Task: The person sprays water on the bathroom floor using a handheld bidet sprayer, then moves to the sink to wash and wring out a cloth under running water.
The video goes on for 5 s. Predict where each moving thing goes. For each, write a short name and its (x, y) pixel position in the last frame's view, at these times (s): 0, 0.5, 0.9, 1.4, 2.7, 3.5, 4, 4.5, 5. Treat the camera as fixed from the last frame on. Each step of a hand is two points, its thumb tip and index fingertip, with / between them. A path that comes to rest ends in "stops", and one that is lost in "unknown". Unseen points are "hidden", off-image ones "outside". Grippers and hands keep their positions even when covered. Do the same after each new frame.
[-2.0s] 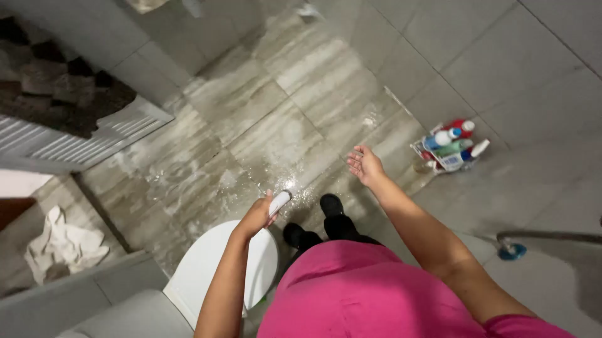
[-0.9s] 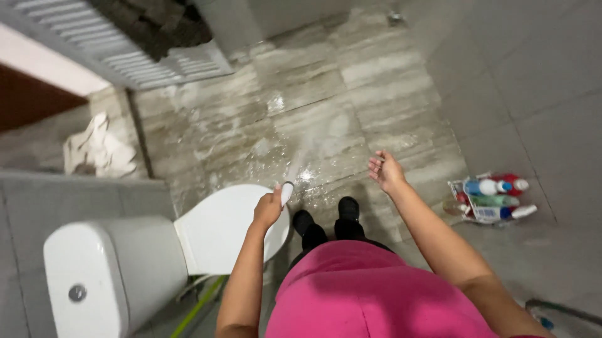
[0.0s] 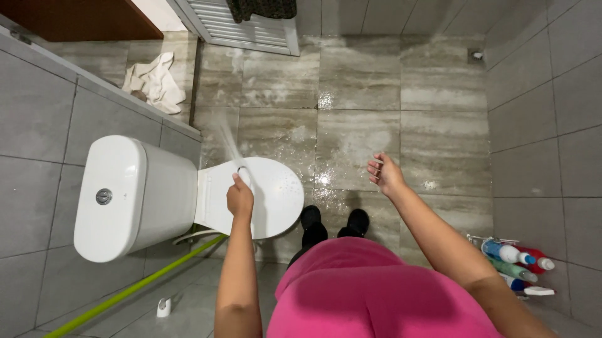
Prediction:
white handheld bidet sprayer: (245, 177) (259, 152) (272, 153) (297, 157) (251, 157) (317, 163) (327, 167) stops
left hand: (235, 174)/(247, 189) (250, 149)/(261, 164) (263, 148)/(273, 166) (289, 151)/(293, 171) (241, 153)/(255, 170) (310, 155)/(312, 173) (321, 160)/(319, 177) (320, 158)/(318, 175) (320, 154)/(319, 171)
right hand: (382, 154)/(375, 156) (388, 149)/(380, 152) (383, 144)/(377, 148) (380, 144)/(374, 146) (375, 135)/(370, 137) (379, 134)/(373, 137) (379, 133)/(373, 136) (384, 131)/(379, 132) (387, 125)/(378, 129)

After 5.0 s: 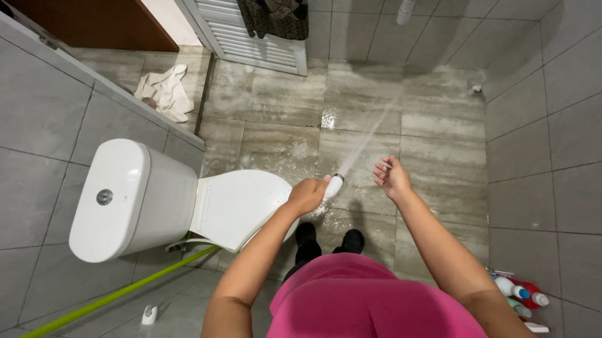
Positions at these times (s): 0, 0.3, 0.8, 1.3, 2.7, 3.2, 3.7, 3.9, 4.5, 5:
white handheld bidet sprayer: (332, 187) (334, 186) (341, 186) (345, 185) (356, 185) (363, 203) (356, 196) (359, 194) (350, 189) (356, 201)
left hand: (328, 178)/(324, 194) (329, 178)/(324, 195) (338, 178)/(327, 196) (342, 176)/(332, 194) (354, 176)/(345, 195) (362, 194)/(354, 210) (355, 189)/(344, 204) (358, 186)/(346, 202) (346, 179)/(340, 195) (353, 193)/(343, 210)
right hand: (391, 157)/(383, 159) (389, 155)/(381, 158) (387, 153)/(380, 154) (394, 152)/(388, 154) (418, 152)/(410, 153) (401, 153)/(395, 154) (403, 155)/(398, 156) (409, 155)/(404, 155) (411, 157)/(405, 158) (408, 157)/(401, 159)

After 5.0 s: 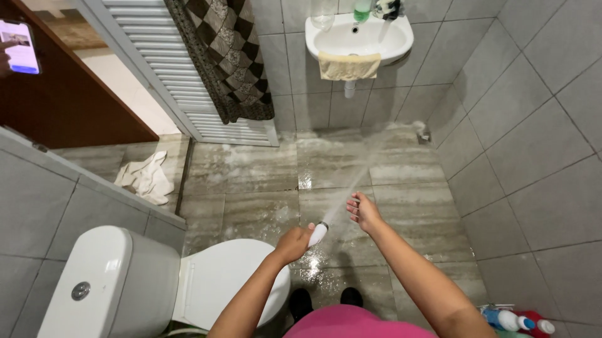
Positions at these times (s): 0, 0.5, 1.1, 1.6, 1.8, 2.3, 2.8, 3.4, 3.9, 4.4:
white handheld bidet sprayer: (317, 234) (316, 234) (306, 233) (289, 231) (283, 230) (278, 244) (285, 245) (318, 245) (325, 247) (321, 250)
left hand: (312, 226)/(308, 246) (313, 225)/(309, 244) (303, 224)/(302, 244) (285, 223)/(282, 239) (278, 222)/(276, 239) (275, 235)/(270, 252) (280, 235)/(275, 251) (315, 235)/(310, 255) (323, 238)/(316, 258) (322, 241)/(314, 261)
right hand: (358, 193)/(353, 196) (359, 193)/(354, 194) (359, 195)/(353, 197) (360, 198)/(356, 200) (360, 198)/(355, 199) (360, 199)/(354, 201) (357, 198)/(353, 201) (356, 203)/(352, 204) (360, 204)/(356, 204) (368, 206)/(366, 208)

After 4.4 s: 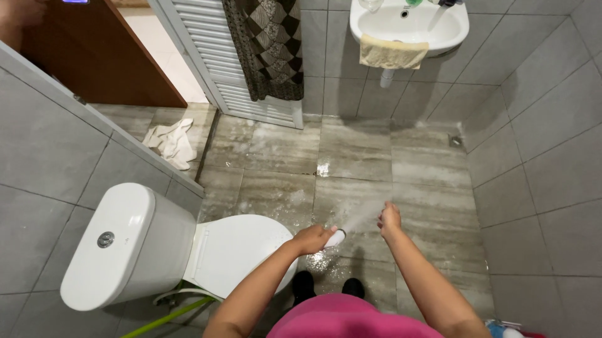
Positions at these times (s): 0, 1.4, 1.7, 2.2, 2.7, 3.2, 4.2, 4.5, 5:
white handheld bidet sprayer: (334, 238) (324, 224) (327, 231) (332, 236) (330, 231) (321, 223) (306, 220) (313, 226) (318, 228)
left hand: (336, 229)/(325, 247) (321, 216)/(317, 233) (324, 222)/(319, 241) (330, 226)/(322, 247) (329, 222)/(322, 242) (319, 213)/(315, 233) (305, 210)/(300, 228) (312, 214)/(306, 233) (318, 217)/(310, 239)
right hand: (386, 202)/(383, 204) (379, 201)/(375, 201) (377, 199)/(374, 199) (378, 197)/(376, 197) (377, 198)/(374, 198) (374, 197)/(371, 199) (372, 200)/(368, 201) stops

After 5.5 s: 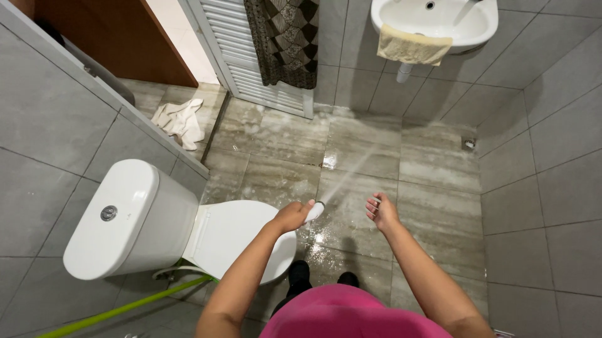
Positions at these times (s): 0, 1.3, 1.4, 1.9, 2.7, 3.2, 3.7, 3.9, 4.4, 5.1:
white handheld bidet sprayer: (313, 211) (293, 215) (286, 214) (301, 216) (341, 217) (340, 198) (280, 224) (259, 257) outside outside
left hand: (313, 202)/(306, 222) (291, 206)/(286, 226) (285, 204)/(280, 226) (299, 207)/(291, 224) (341, 206)/(330, 223) (338, 192)/(332, 207) (273, 223)/(279, 233) (248, 259)/(257, 269) outside outside
right hand: (379, 194)/(374, 194) (381, 193)/(376, 193) (382, 192)/(377, 193) (377, 203)/(374, 203) (438, 223)/(430, 221) (421, 194)/(415, 194) (296, 237)/(286, 230) (276, 276)/(258, 260) outside outside

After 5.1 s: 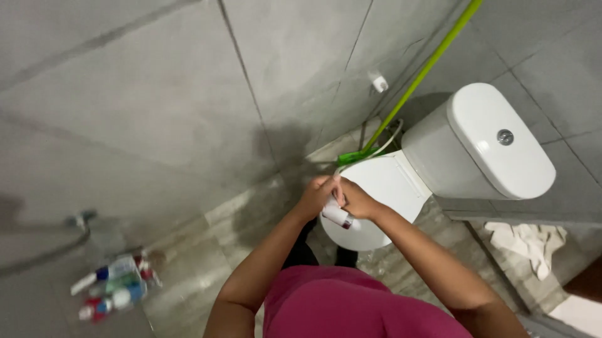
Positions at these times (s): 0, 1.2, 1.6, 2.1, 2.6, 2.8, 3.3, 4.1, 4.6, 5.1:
white handheld bidet sprayer: (336, 213) (330, 186) (326, 139) (327, 107) (339, 146) (363, 151) (407, 173) (413, 180) stops
left hand: (338, 178)/(339, 199) (337, 194)/(331, 184) (301, 245)/(291, 240) (312, 297)/(308, 295) (345, 324)/(340, 322) (367, 335)/(359, 333) outside outside outside outside
right hand: (330, 207)/(324, 183) (319, 182)/(341, 187) (322, 118)/(335, 138) (327, 90)/(337, 103) (335, 128)/(345, 133) (363, 133)/(370, 141) (406, 160)/(416, 161) (407, 171)/(416, 165) (405, 165)/(413, 159) (407, 168)/(414, 159)

